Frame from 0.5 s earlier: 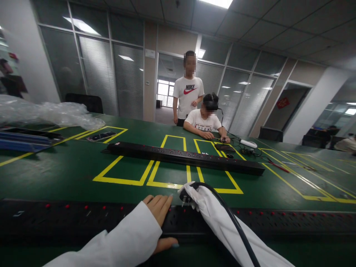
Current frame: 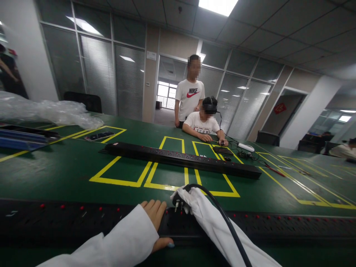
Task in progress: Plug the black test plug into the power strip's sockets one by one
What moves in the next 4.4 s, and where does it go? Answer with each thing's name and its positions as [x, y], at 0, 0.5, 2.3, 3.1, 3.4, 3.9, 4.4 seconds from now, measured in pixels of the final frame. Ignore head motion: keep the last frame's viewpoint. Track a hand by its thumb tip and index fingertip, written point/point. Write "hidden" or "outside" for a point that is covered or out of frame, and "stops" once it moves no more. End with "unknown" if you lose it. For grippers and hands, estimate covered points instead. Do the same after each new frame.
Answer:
black test plug with cable: hidden [167, 202] hidden [163, 208] [156, 218] [155, 223] [154, 227]
long black power strip with red lights: [176, 223] [171, 224] [167, 225] [166, 226] [165, 224] [163, 228] [165, 230]
left hand: [173, 232]/[164, 204] [158, 236]/[154, 204] [152, 240]/[155, 201] [157, 236]/[155, 201] [158, 234]/[152, 210] [155, 214]/[157, 201] [152, 211]/[157, 200]

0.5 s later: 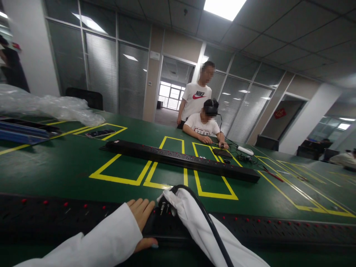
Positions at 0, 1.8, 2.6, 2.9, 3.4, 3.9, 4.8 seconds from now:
black test plug with cable: [167, 202] hidden [163, 208] [156, 217] [154, 222] [153, 226] [154, 230]
long black power strip with red lights: [170, 224] [166, 225] [164, 226] [163, 224] [161, 228] [163, 230] [163, 227]
left hand: [156, 236]/[153, 203] [150, 240]/[154, 201] [155, 236]/[154, 201] [156, 233]/[151, 210] [153, 213]/[156, 201] [151, 210]/[156, 200] [150, 232]/[155, 200]

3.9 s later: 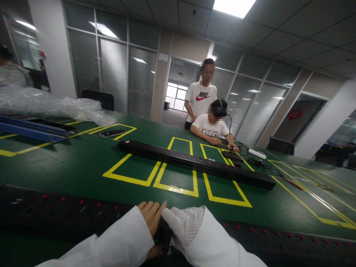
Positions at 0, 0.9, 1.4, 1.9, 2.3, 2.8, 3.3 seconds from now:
left hand: [161, 213]/[166, 203] [160, 235]/[165, 203] [162, 232]/[166, 203] [167, 233]/[166, 203] [166, 232]/[166, 202] [156, 209]/[165, 203] [163, 222]/[165, 202]
right hand: [164, 231]/[165, 212] [171, 232]/[164, 209] [170, 234]/[163, 209] [170, 239]/[159, 211] [169, 238]/[164, 215] [161, 228]/[164, 213] [159, 227]/[160, 213]

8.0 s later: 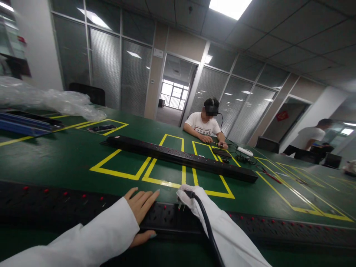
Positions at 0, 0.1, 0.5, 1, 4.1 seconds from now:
black test plug with cable: hidden [182, 198] [179, 199] [151, 218] hidden
left hand: [150, 228]/[158, 193] [159, 227]/[162, 195] [163, 230]/[163, 202] [148, 203]/[152, 199] [150, 202]/[153, 204]

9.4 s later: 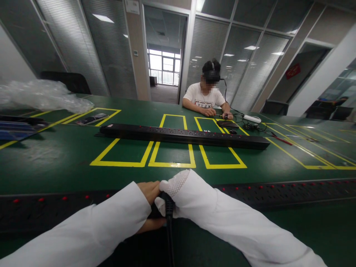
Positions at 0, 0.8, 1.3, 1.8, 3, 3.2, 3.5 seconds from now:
black test plug with cable: [167, 200] [167, 201] [182, 179] [195, 160] [182, 198] [183, 196] [185, 194]
long black power strip with red lights: hidden hidden hidden [170, 204] [175, 211] [174, 215] [172, 212]

